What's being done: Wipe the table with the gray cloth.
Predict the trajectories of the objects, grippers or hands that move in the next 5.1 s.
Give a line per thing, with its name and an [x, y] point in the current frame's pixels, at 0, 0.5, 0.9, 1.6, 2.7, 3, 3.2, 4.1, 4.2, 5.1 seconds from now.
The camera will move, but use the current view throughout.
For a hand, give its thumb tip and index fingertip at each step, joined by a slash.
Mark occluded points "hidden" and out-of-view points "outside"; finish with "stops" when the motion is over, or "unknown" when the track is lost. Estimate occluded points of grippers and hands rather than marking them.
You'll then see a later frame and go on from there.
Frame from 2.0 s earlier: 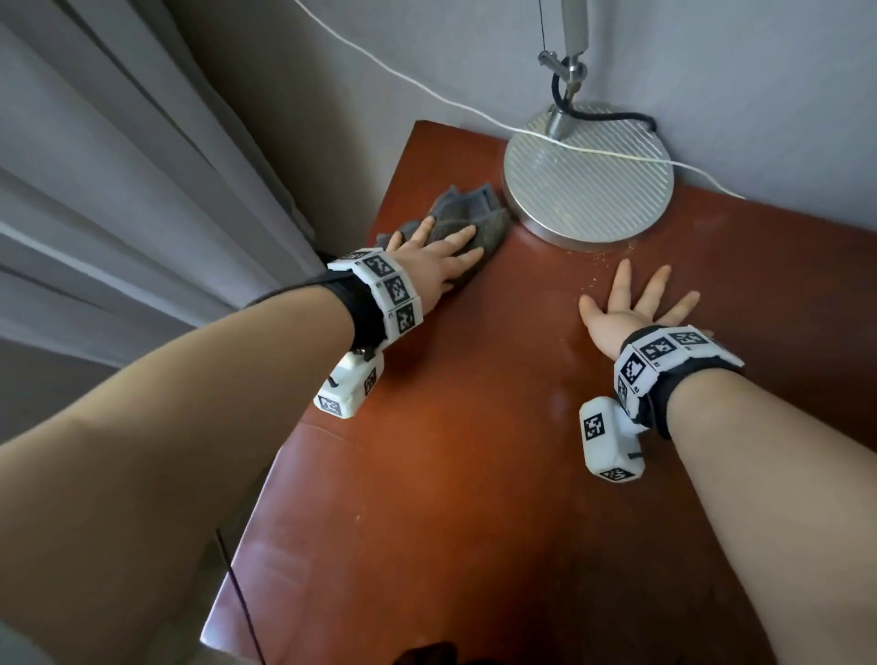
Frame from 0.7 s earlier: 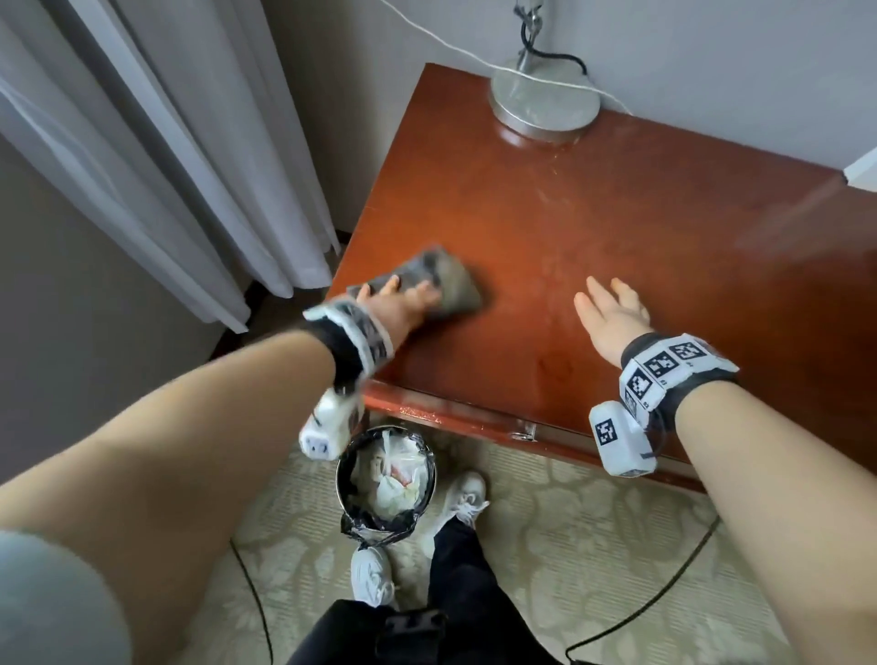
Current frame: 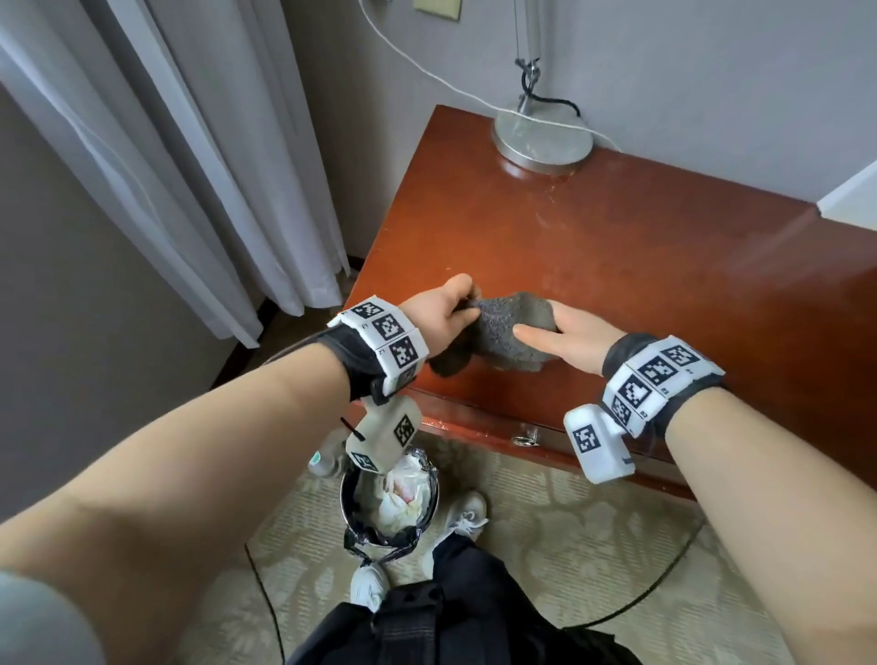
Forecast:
gray cloth: [499, 332] [492, 298] [475, 295] [474, 313] [598, 177] [540, 202] [589, 189] [657, 168] [655, 170] [550, 184]
left hand: [474, 306]/[473, 298] [405, 309]/[382, 269] [423, 319]/[389, 267] [408, 320]/[389, 267] [526, 243]/[492, 197] [530, 246]/[487, 195] [542, 238]/[490, 190] [545, 238]/[492, 190] [546, 237]/[493, 190] [453, 282]/[399, 224]
right hand: [511, 327]/[512, 309] [508, 317]/[509, 299] [472, 289]/[452, 256] [479, 315]/[432, 295] [607, 178]/[588, 150] [557, 204]/[516, 194] [600, 191]/[565, 182] [646, 178]/[644, 155] [644, 183]/[639, 159] [559, 193]/[537, 171]

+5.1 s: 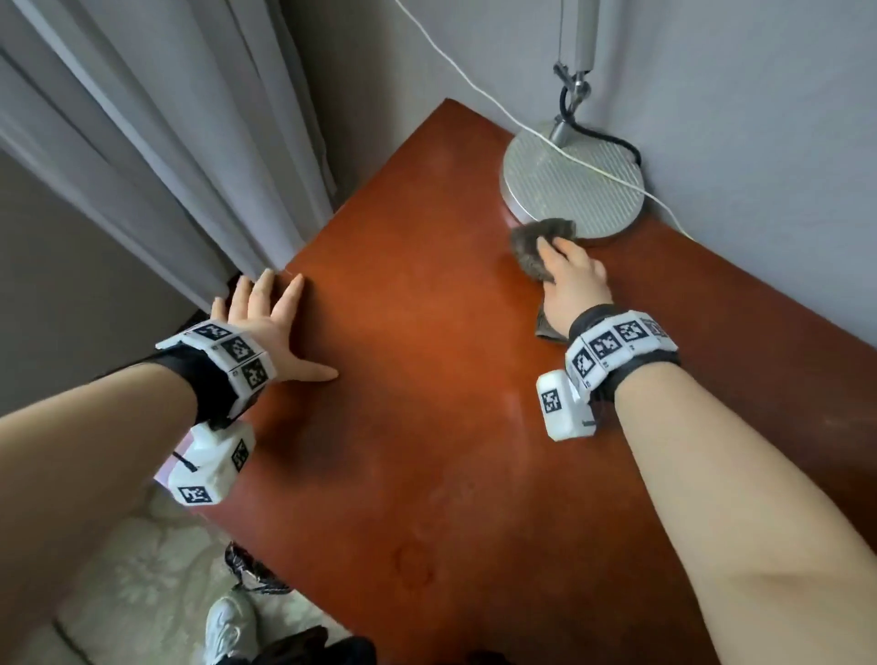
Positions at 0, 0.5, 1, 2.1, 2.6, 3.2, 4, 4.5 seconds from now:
gray cloth: [545, 266] [460, 267] [413, 330] [363, 500] [407, 633] [483, 658] outside [837, 632]
left hand: [344, 376]/[306, 271] [339, 395]/[297, 291] [334, 398]/[294, 293] [246, 421]/[234, 353] [378, 465]/[380, 398] [406, 494]/[408, 424] [444, 623]/[465, 532] [548, 561]/[524, 462]
right hand: [552, 284]/[535, 240] [480, 277]/[434, 242] [434, 325]/[389, 305] [403, 482]/[322, 494] [451, 636]/[371, 620] outside/[446, 638] outside outside/[833, 593]

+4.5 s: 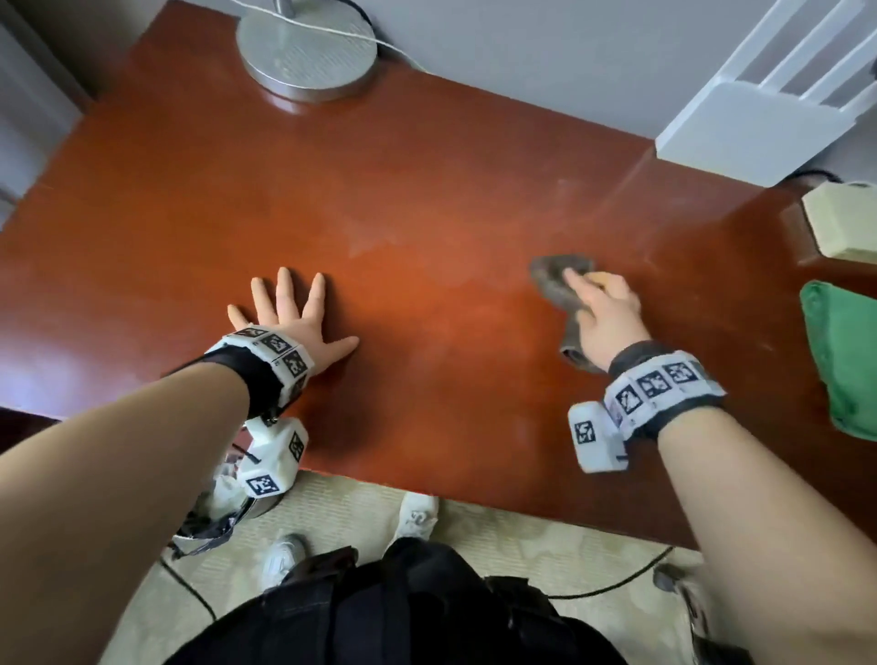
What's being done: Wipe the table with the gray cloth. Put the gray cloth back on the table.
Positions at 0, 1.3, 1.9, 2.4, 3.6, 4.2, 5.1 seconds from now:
gray cloth: [570, 299] [556, 180] [380, 322] [350, 351] [713, 644] outside outside
left hand: [361, 339]/[321, 274] [388, 325]/[324, 246] [314, 379]/[264, 292] [259, 397]/[254, 343] [700, 542]/[748, 509] outside [853, 456]/[841, 443]
right hand: [588, 315]/[563, 275] [554, 195]/[552, 160] [407, 289]/[346, 298] [389, 355]/[327, 347] [795, 543]/[796, 482] outside outside

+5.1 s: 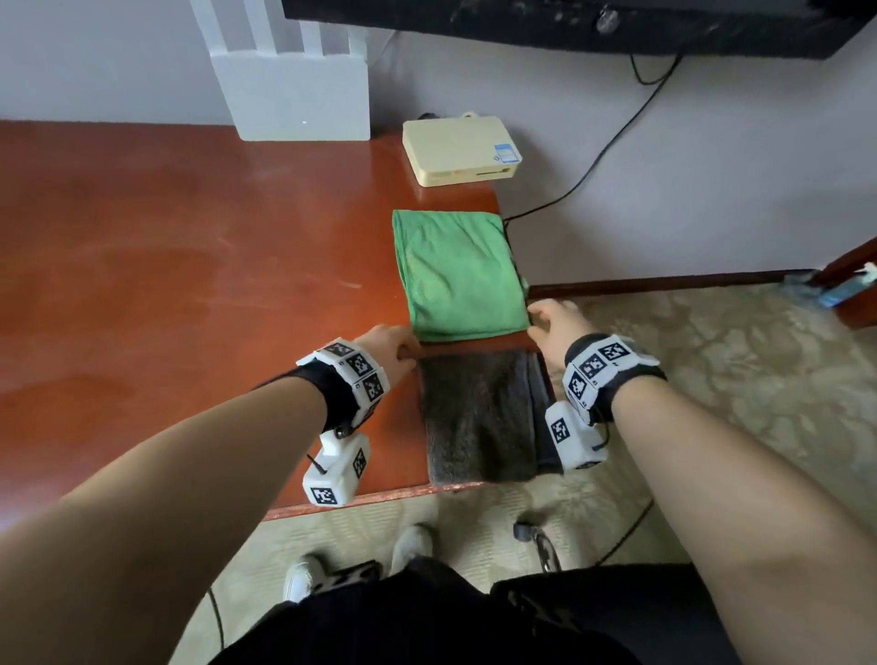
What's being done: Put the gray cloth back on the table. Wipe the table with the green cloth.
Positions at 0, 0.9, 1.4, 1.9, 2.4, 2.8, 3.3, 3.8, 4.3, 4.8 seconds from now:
green cloth: [459, 274] [268, 356] [242, 326] [295, 330] [325, 359] [300, 404] [258, 396] [395, 299] [346, 236] [352, 193]
left hand: [410, 362]/[417, 352] [183, 338]/[164, 280] [176, 375]/[166, 282] [171, 380]/[164, 282] [155, 431]/[156, 369] [151, 462]/[160, 401] [159, 431]/[165, 367] [234, 355]/[229, 305] [227, 320]/[188, 267] [189, 300]/[150, 234]
right hand: [530, 328]/[529, 312] [281, 376]/[253, 352] [247, 355]/[218, 316] [298, 362]/[274, 316] [322, 404]/[300, 352] [317, 428]/[287, 376] [288, 415]/[237, 386] [424, 316]/[386, 301] [339, 262]/[327, 232] [336, 223]/[333, 191]

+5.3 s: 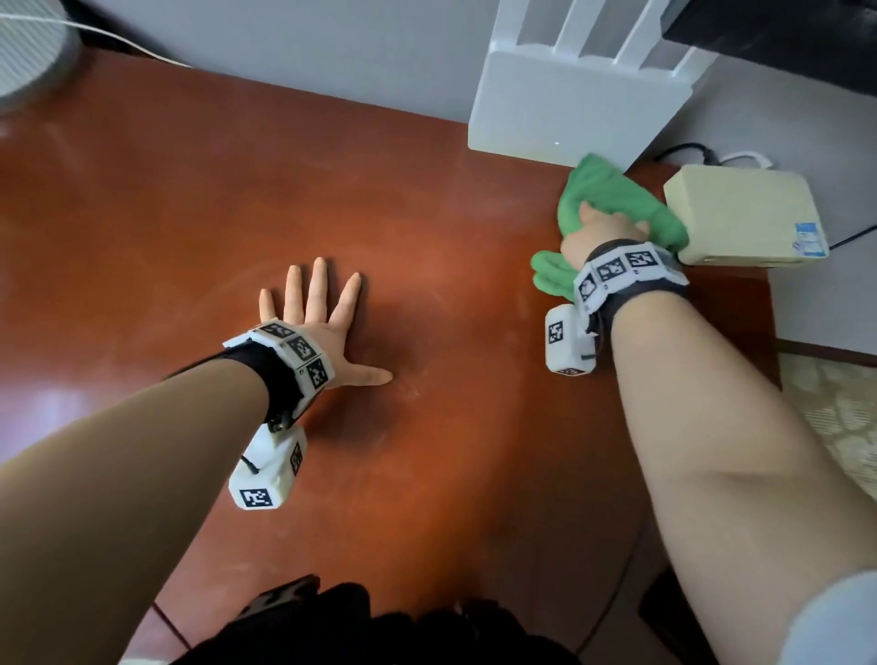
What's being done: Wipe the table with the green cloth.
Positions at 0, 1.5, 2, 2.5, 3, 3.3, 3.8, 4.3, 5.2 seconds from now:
green cloth: [606, 222] [507, 278] [457, 249] [445, 339] [408, 473] [361, 518] [567, 540] [614, 568] outside
left hand: [393, 378]/[356, 275] [385, 381]/[355, 276] [278, 420]/[239, 332] [270, 432]/[238, 334] [264, 431]/[240, 337] [253, 435]/[237, 357] [259, 568]/[235, 490] [262, 580]/[236, 505] [186, 621]/[176, 528]
right hand: [575, 244]/[582, 204] [507, 311]/[470, 258] [443, 278]/[427, 229] [440, 356]/[420, 313] [407, 503]/[374, 457] [358, 553]/[326, 496] [535, 565]/[541, 498] [581, 579]/[595, 516] outside/[273, 650]

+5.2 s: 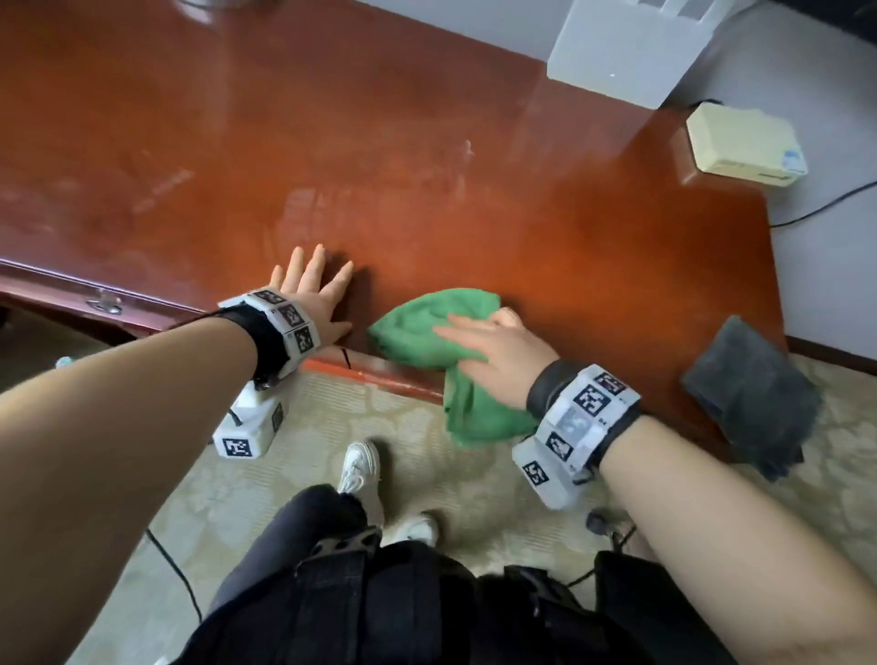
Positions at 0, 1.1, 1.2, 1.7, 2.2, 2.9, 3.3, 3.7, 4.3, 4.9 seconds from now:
green cloth: [452, 351] [273, 247] [365, 210] [345, 209] [383, 147] [349, 193] [415, 119] [414, 163] [364, 273] [317, 219]
left hand: [353, 323]/[353, 261] [210, 240]/[209, 186] [214, 239]/[207, 185] [234, 230]/[220, 176] [310, 222]/[280, 139] [298, 232]/[280, 142] [299, 231]/[279, 140] [294, 232]/[279, 141] [272, 231]/[277, 180] [215, 223]/[238, 187]
right hand: [464, 355]/[430, 320] [278, 261]/[249, 234] [359, 229]/[346, 199] [353, 215]/[330, 183] [380, 163]/[368, 132] [358, 212]/[321, 184] [410, 138]/[393, 109] [416, 170]/[396, 152] [371, 280]/[343, 268] [313, 217]/[295, 196]

